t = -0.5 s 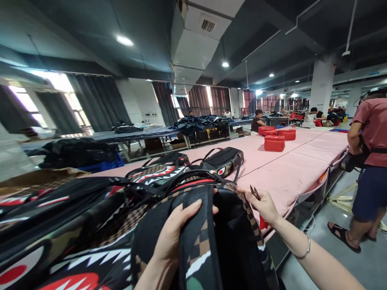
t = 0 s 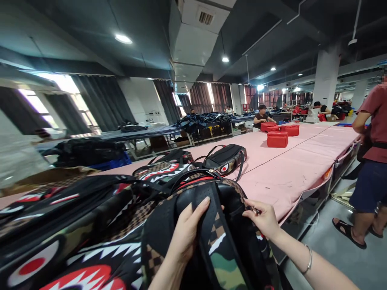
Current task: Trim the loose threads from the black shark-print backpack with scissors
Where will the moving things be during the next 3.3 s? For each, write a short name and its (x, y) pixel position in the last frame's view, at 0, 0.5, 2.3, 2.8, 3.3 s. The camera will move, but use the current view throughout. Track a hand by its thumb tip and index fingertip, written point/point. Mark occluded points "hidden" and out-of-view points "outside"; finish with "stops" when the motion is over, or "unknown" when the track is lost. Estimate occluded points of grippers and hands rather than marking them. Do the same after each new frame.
black camo shark-print backpack: (209, 238) (225, 236) hidden (231, 244) (230, 236)
small thread snips with red ribbon: (255, 211) (270, 199) hidden hidden (304, 227)
left hand: (212, 199)/(214, 197) (177, 264)/(166, 252) (187, 275)/(196, 275) (197, 245)/(194, 252) (239, 236)/(225, 228)
right hand: (243, 213)/(244, 201) (260, 199)/(260, 193) unknown

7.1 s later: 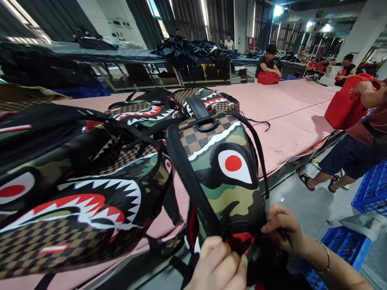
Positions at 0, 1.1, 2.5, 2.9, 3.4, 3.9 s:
black camo shark-print backpack: (221, 189) (207, 182) (193, 187) (200, 187) (198, 182) (211, 178)
small thread snips with red ribbon: (283, 234) (242, 197) (226, 216) (229, 215) (233, 214) (245, 200)
left hand: (241, 260)/(247, 264) (224, 219)/(230, 218) (186, 222)/(188, 217) (195, 224)/(199, 230) (198, 216)/(197, 218) (217, 202)/(219, 206)
right hand: (264, 230)/(263, 234) (231, 211)/(240, 203) (227, 207)/(211, 215) (231, 209)/(220, 218) (231, 206)/(216, 207) (237, 203)/(231, 198)

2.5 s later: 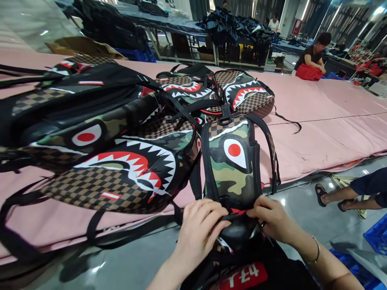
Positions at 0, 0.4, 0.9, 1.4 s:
black camo shark-print backpack: (233, 181) (239, 184) (237, 177) (251, 177)
small thread snips with red ribbon: (261, 223) (265, 224) (271, 225) (283, 213)
left hand: (225, 217)/(227, 213) (233, 222)/(236, 229) (235, 214)/(235, 216) (257, 207)/(258, 212)
right hand: (262, 214)/(247, 217) (268, 218)/(255, 223) (268, 215)/(255, 211) (273, 213)/(269, 206)

